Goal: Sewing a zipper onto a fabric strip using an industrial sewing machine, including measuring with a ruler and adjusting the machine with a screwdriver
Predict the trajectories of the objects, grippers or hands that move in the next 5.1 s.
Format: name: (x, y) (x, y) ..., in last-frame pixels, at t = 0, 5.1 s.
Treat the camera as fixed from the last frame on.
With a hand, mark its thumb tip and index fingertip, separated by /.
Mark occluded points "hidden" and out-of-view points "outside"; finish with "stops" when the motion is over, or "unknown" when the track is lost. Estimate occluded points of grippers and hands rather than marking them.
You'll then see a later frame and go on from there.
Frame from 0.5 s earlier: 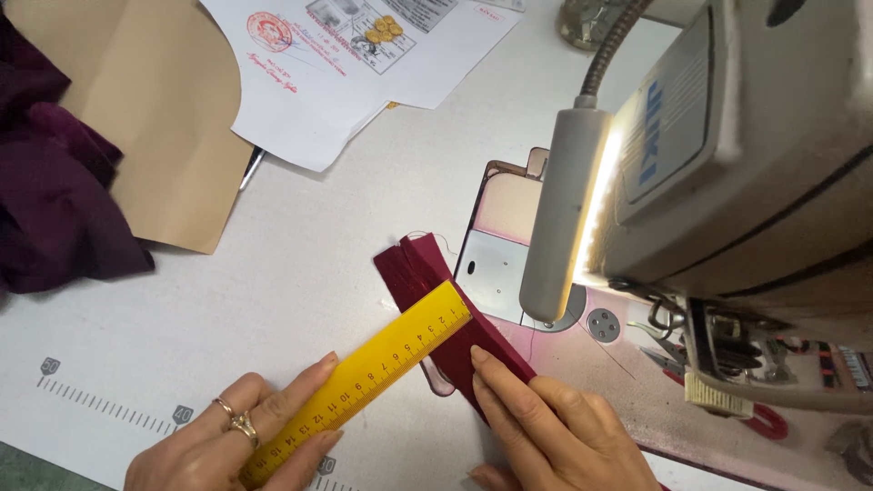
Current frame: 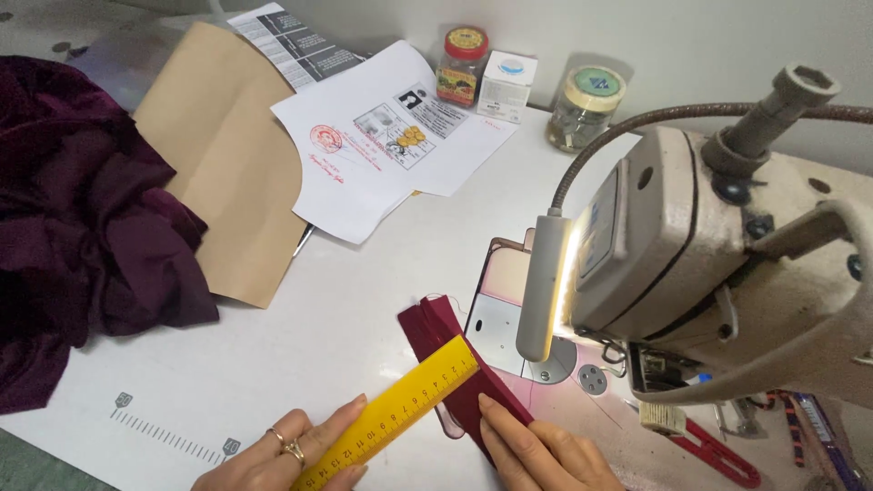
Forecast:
burgundy velvet fabric strip: (475, 396) outside
right hand: (519, 450)/(483, 421) outside

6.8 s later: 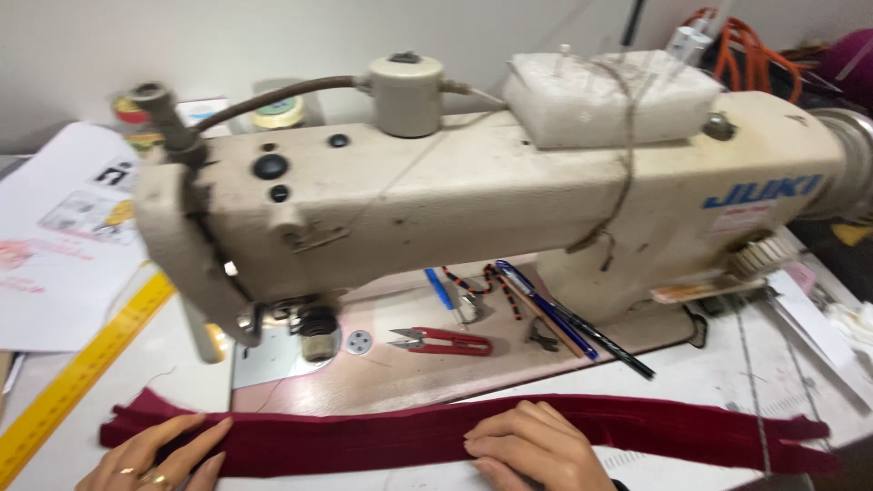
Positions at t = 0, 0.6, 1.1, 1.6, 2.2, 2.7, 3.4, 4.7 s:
burgundy velvet fabric strip: (450, 436) (438, 443) (429, 445) (428, 448) (392, 439) (384, 446) (376, 448) (400, 426)
left hand: (208, 443)/(221, 414) (188, 462)/(184, 434) (167, 461)/(162, 438) (183, 468)/(179, 445) stops
right hand: (471, 457)/(469, 450) (481, 448)/(465, 445) (485, 452)/(468, 449) (485, 462)/(466, 460) outside/(358, 485) (368, 410)/(360, 421) (321, 348)/(334, 365) (461, 354)/(459, 332)

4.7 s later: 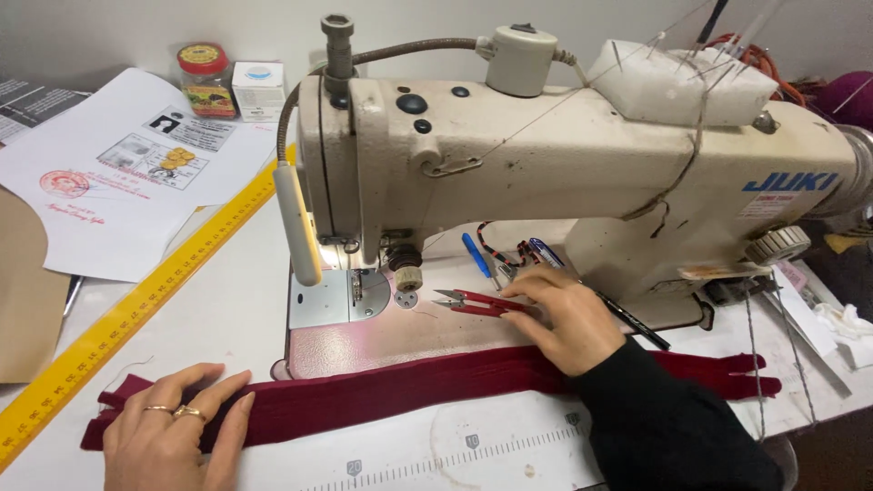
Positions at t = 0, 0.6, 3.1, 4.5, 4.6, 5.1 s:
burgundy velvet fabric strip: (443, 378) (447, 378) (380, 390) (460, 378) stops
red thread snips: (484, 304) (508, 287) (524, 296) stops
left hand: (247, 399)/(242, 372) (243, 401)/(239, 367) (306, 416)/(306, 402) (292, 414)/(304, 391) (293, 413)/(305, 391) (296, 419)/(305, 393)
right hand: (507, 314)/(504, 295) (517, 312)/(528, 298) (481, 380)/(455, 370) (521, 265)/(535, 263) (523, 267)/(530, 261) (547, 279)/(539, 266)

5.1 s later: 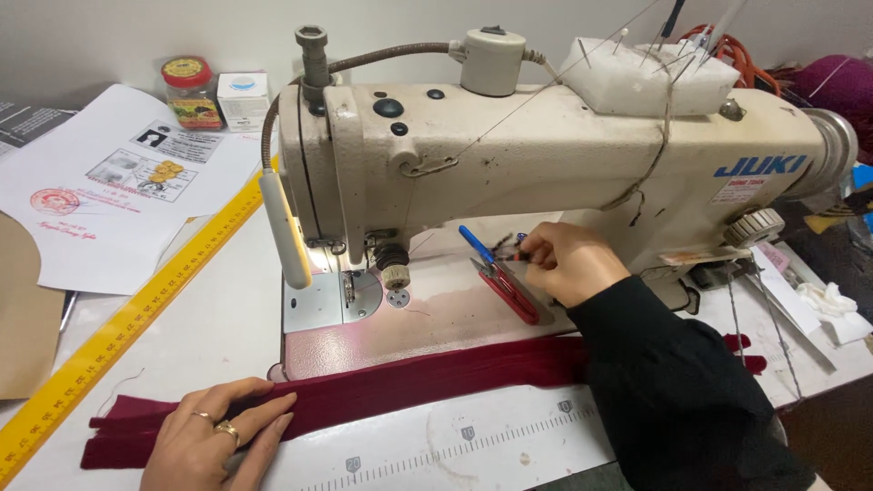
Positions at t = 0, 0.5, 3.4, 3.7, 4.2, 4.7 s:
yellow and black screwdriver: (835, 215) (835, 215) (259, 487) (81, 295) (196, 272) (226, 292)
metal zipper presser foot: (516, 254) (491, 263) (460, 316) (460, 316) (444, 304) hidden
left hand: (285, 422)/(293, 396) (284, 422)/(293, 396) (235, 484)/(298, 455) (142, 325)/(92, 346) (200, 295)/(186, 272) (226, 312)/(214, 290)
right hand: (530, 272)/(522, 260) (502, 268)/(490, 252) outside/(333, 487) (475, 319)/(458, 298) (455, 311)/(462, 301) (427, 274)/(431, 271)

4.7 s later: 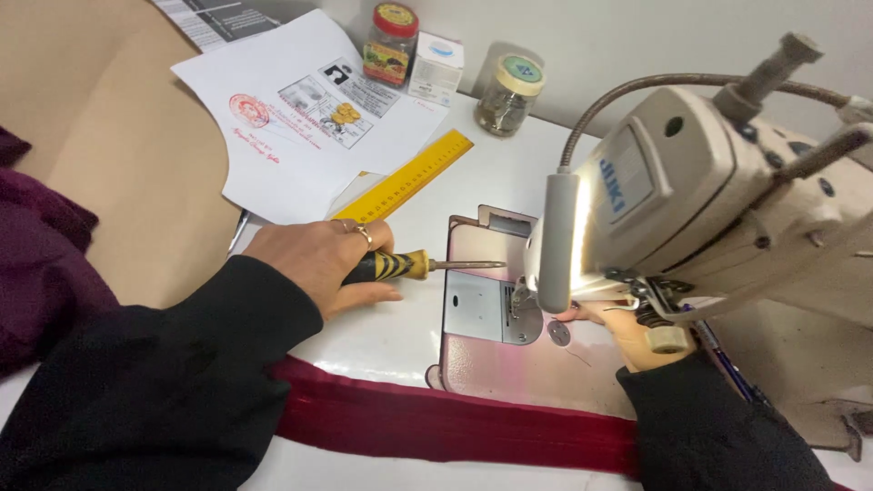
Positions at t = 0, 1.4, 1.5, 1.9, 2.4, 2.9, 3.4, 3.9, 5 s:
yellow and black screwdriver: (398, 266) (416, 277) (417, 275) (417, 275) (407, 277) (413, 268) (413, 258) (416, 268) (419, 260)
left hand: (396, 289)/(382, 258) (403, 298)/(388, 267) (404, 297)/(388, 268) (406, 297)/(394, 266) (403, 300)/(391, 271) (395, 278)/(388, 248) (415, 275)/(383, 247) (406, 290)/(394, 258) (418, 272)/(393, 244)
right hand: (568, 308)/(569, 306) (564, 305)/(563, 304) (565, 306)/(564, 306) (560, 297)/(557, 300) (559, 289)/(553, 297) (532, 283)/(528, 290) (547, 300)/(541, 309) (551, 316)/(544, 327) (578, 301)/(567, 321)

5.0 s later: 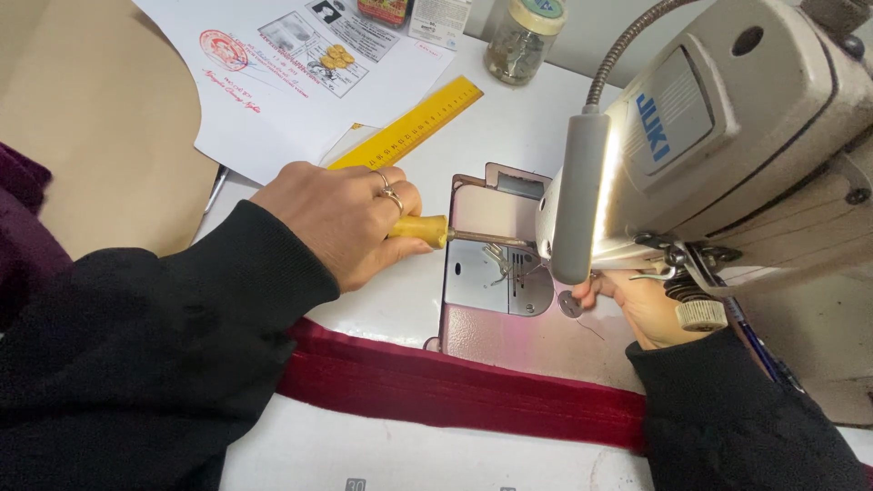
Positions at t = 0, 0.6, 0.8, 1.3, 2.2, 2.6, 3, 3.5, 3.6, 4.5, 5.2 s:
right hand: (599, 274)/(585, 295) (595, 286)/(587, 294) (566, 278)/(573, 284) (537, 267)/(566, 287) (543, 279)/(534, 277) (538, 272)/(558, 285) (567, 289)/(542, 265) (541, 270)/(544, 285) (541, 272)/(542, 286) (547, 272)/(540, 278) (560, 277)/(548, 269)

